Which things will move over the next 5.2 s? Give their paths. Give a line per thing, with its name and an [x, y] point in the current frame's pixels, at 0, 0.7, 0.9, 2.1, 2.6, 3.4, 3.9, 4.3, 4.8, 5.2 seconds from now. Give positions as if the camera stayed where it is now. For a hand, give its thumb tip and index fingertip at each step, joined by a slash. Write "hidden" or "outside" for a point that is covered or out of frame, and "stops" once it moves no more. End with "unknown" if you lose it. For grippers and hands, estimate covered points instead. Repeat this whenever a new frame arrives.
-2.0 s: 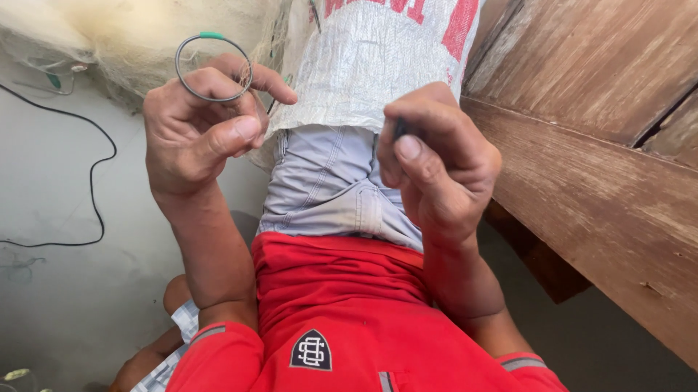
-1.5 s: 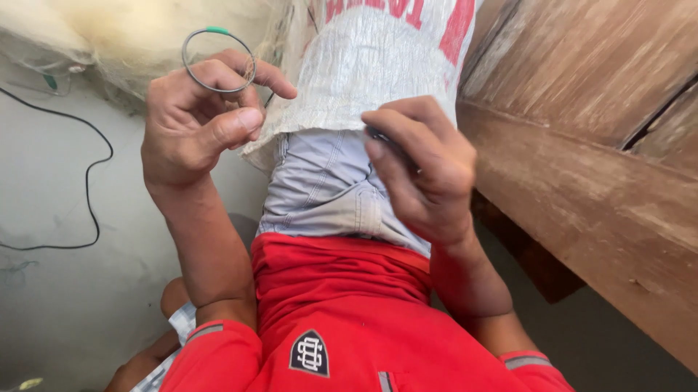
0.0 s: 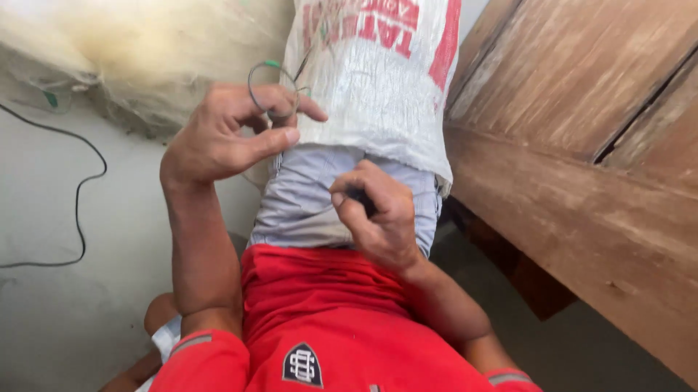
metal ring with green band: [273, 89] [274, 127] [257, 102] [251, 98] [248, 104] [274, 94] [276, 87] [242, 88] [257, 88] [232, 96]
black netting needle: [359, 197] [362, 229] [367, 199] [353, 174] [329, 162] [331, 133] [334, 116] [402, 101] [475, 78] [387, 109]
nylon fishing net with rings: [308, 54] [345, 49] [349, 31] [315, 66] [308, 73] [325, 64] [321, 59] [302, 62] [307, 63] [287, 96]
left hand: [300, 130]/[281, 138] [301, 168]/[287, 175] [286, 144]/[270, 153] [269, 152]/[267, 132] [275, 155]/[273, 143] [294, 147]/[300, 145] [291, 142]/[300, 136] [267, 142]/[269, 136] [278, 142]/[276, 136] [254, 152]/[250, 134]
right hand: [339, 195]/[334, 200] [340, 233]/[336, 237] [345, 211]/[344, 211] [338, 162]/[334, 146] [324, 156]/[325, 150] [340, 137]/[341, 128] [330, 122]/[331, 112] [414, 106]/[411, 87] [504, 68]/[496, 40] unknown

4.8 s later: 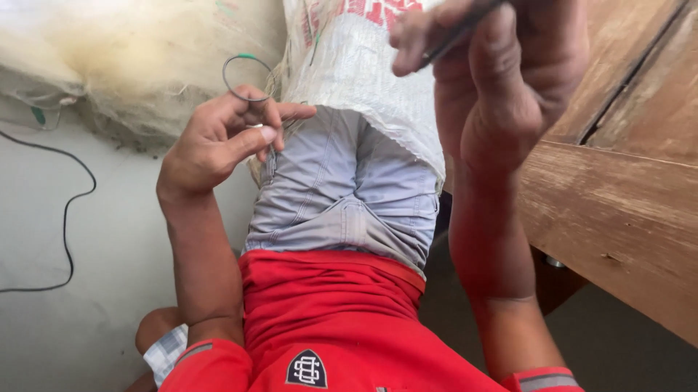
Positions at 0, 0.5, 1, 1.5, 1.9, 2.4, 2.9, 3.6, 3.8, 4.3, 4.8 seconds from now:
metal ring with green band: [249, 78] [223, 84] [215, 77] [220, 71] [221, 73] [244, 97] [266, 101] [255, 114] [256, 120] [248, 125] [218, 90]
black netting needle: [460, 30] [377, 71] [306, 106] [315, 124] [356, 114] [357, 126] [374, 140] [384, 158] [391, 155] [387, 148] [360, 160]
nylon fishing net with rings: [297, 52] [279, 83] [280, 48] [283, 50] [283, 43] [294, 59] [317, 69] [309, 80] [307, 84] [299, 83] [287, 73]
left hand: [271, 133]/[268, 126] [246, 141]/[243, 122] [238, 140]/[244, 126] [241, 136]/[243, 124] [248, 140]/[256, 133] [267, 150]/[270, 149] [283, 157]/[279, 164] [267, 172]/[274, 163] [269, 179]/[277, 170] [260, 188]/[268, 174] [250, 153]/[256, 139]

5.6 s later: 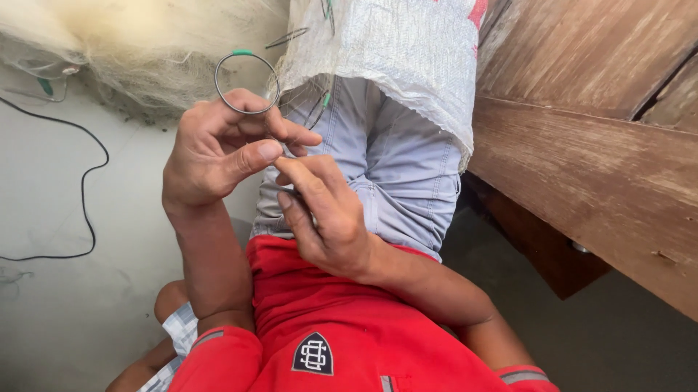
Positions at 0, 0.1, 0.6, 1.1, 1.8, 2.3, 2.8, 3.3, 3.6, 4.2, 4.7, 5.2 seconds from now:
metal ring with green band: [246, 83] [247, 82] [204, 76] [192, 65] [181, 28] [218, 37] [204, 61] [227, 69] [241, 60] [215, 59] [226, 62] [242, 71]
black netting needle: [299, 200] [298, 196] [319, 193] [344, 236] hidden hidden [365, 129] [346, 136] [272, 167] [363, 130] [344, 122] [315, 139]
nylon fishing net with rings: [308, 60] [310, 59] [295, 50] [286, 51] [286, 8] outside outside outside outside outside [303, 0] [315, 19]
left hand: [276, 149]/[271, 122] [290, 152]/[274, 125] [275, 136]/[242, 115] [263, 117]/[226, 106] [252, 79]/[240, 88] [268, 100]/[252, 95] [286, 121]/[246, 110] [284, 129]/[267, 125] [295, 136]/[280, 116] [286, 123]/[258, 116] [294, 126]/[268, 120] [302, 136]/[281, 130]
right hand: [286, 193]/[281, 159] [288, 188]/[284, 153] [308, 186]/[302, 154] [352, 228]/[324, 211] [378, 263]/[362, 253] [350, 306]/[325, 295] [348, 127]/[346, 109] [322, 148]/[310, 144] [279, 165]/[268, 139] [353, 131]/[339, 106] [347, 121]/[322, 108] [332, 141]/[320, 126]

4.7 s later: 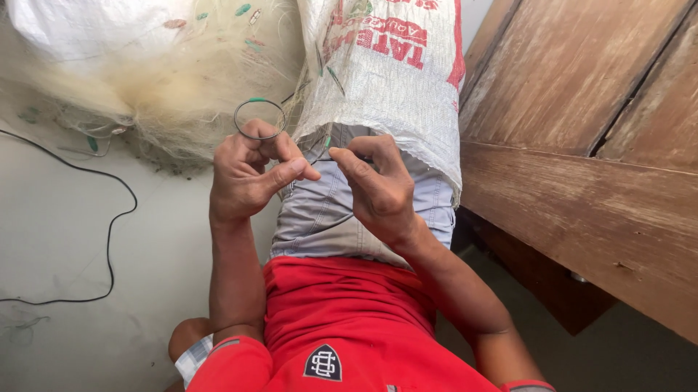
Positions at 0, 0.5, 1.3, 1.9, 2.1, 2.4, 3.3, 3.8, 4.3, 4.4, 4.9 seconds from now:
black netting needle: [347, 159] [324, 172] [366, 167] [337, 152] [337, 153] [339, 153] [313, 178] [311, 184] [389, 193] [407, 190] [358, 184]
nylon fishing net with rings: [316, 76] [325, 88] [315, 80] [315, 89] [316, 87] [317, 88] [320, 91] [312, 95] [320, 96] [320, 97] [314, 95]
left hand: [308, 164]/[289, 159] [315, 171]/[298, 167] [300, 161]/[283, 159] [306, 166]/[288, 162] [306, 165]/[289, 161] [308, 165]/[290, 162] [310, 168]/[293, 160] [305, 172]/[287, 166] [306, 177]/[296, 173] [300, 176]/[290, 168] [304, 177]/[279, 166]
right hand: [349, 159]/[330, 149] [337, 173]/[329, 161] [358, 169]/[351, 162] [340, 151]/[324, 149] [341, 152]/[323, 149] [343, 153]/[325, 150] [325, 190]/[313, 172] [295, 214]/[289, 221] [412, 216]/[419, 202] [432, 215]/[441, 202] [343, 185]/[337, 178]

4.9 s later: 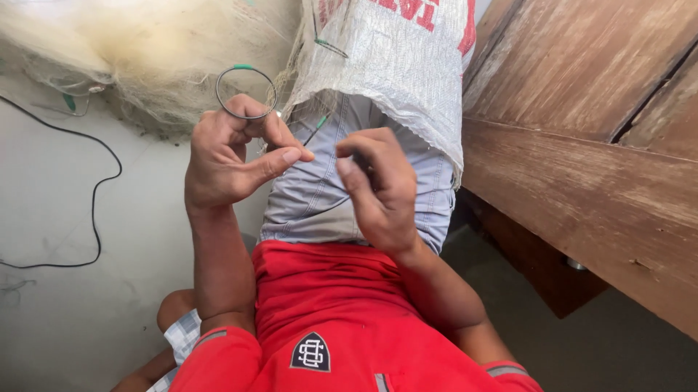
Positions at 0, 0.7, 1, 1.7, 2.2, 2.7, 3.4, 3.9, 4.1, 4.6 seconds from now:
metal ring with green band: [245, 93] [242, 93] [240, 93] [242, 89] [241, 71] [258, 57] [258, 56] [275, 66] [259, 72] [279, 63]
black netting needle: [361, 163] [387, 160] [369, 177] [391, 163] [369, 149] [408, 156] hidden hidden hidden [372, 167]
nylon fishing net with rings: [314, 57] [311, 62] [310, 63] [307, 53] [315, 30] outside outside outside outside outside
left hand: [300, 152]/[271, 139] [301, 155]/[269, 136] [301, 156]/[267, 133] [313, 149]/[260, 133] [302, 119]/[271, 119] [269, 129]/[284, 97] [257, 128]/[285, 93] [265, 132]/[295, 98] [259, 143]/[285, 110] [272, 130]/[303, 97]
right hand: [344, 164]/[338, 156] [368, 172]/[362, 177] [349, 187]/[342, 193] [366, 176]/[360, 177] [372, 151]/[361, 139] [416, 166]/[407, 150] [380, 185]/[378, 171] [384, 208]/[388, 190] [453, 245]/[449, 236] [549, 253]/[558, 248]

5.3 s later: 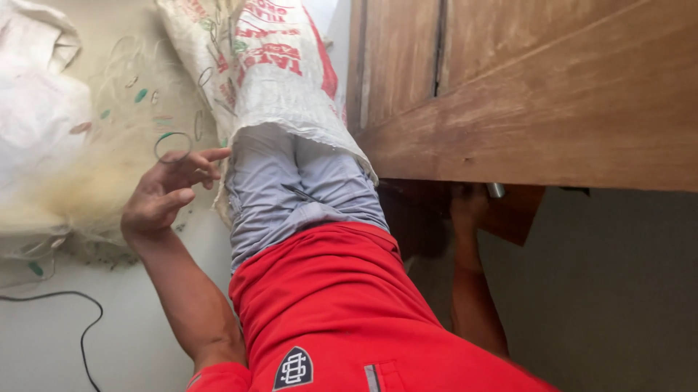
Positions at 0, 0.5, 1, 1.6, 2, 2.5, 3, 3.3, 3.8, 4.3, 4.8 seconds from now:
metal ring with green band: [172, 147] [177, 148] [171, 158] [185, 160] [186, 160] [184, 159] [187, 160] [186, 161] [189, 163] [196, 168] [191, 164]
black-handled scissors: hidden [420, 253] [292, 223] [252, 200] [249, 197] [249, 195] [248, 195] [248, 196] [248, 198] [256, 202] [252, 197]
nylon fishing net with rings: [218, 82] [205, 93] [202, 93] [207, 104] [209, 105] [204, 104] [205, 97] [209, 76] [221, 50] [216, 69] [208, 90]
left hand: [193, 193]/[197, 164] [201, 198]/[210, 165] [193, 206]/[205, 169] [203, 217]/[225, 176] [204, 219]/[225, 177] [205, 215]/[223, 175] [206, 217]/[226, 177] [205, 219]/[225, 177] [207, 215]/[226, 185] [219, 224]/[234, 184] [211, 219]/[226, 181]
right hand: [459, 190]/[466, 181] [429, 264]/[411, 230] [292, 246]/[277, 214] [244, 218]/[245, 185] [242, 213]/[243, 181] [242, 210]/[244, 178] [240, 211]/[243, 179] [238, 213]/[240, 180] [242, 216]/[243, 185] [246, 220]/[248, 189] [243, 214]/[246, 182]

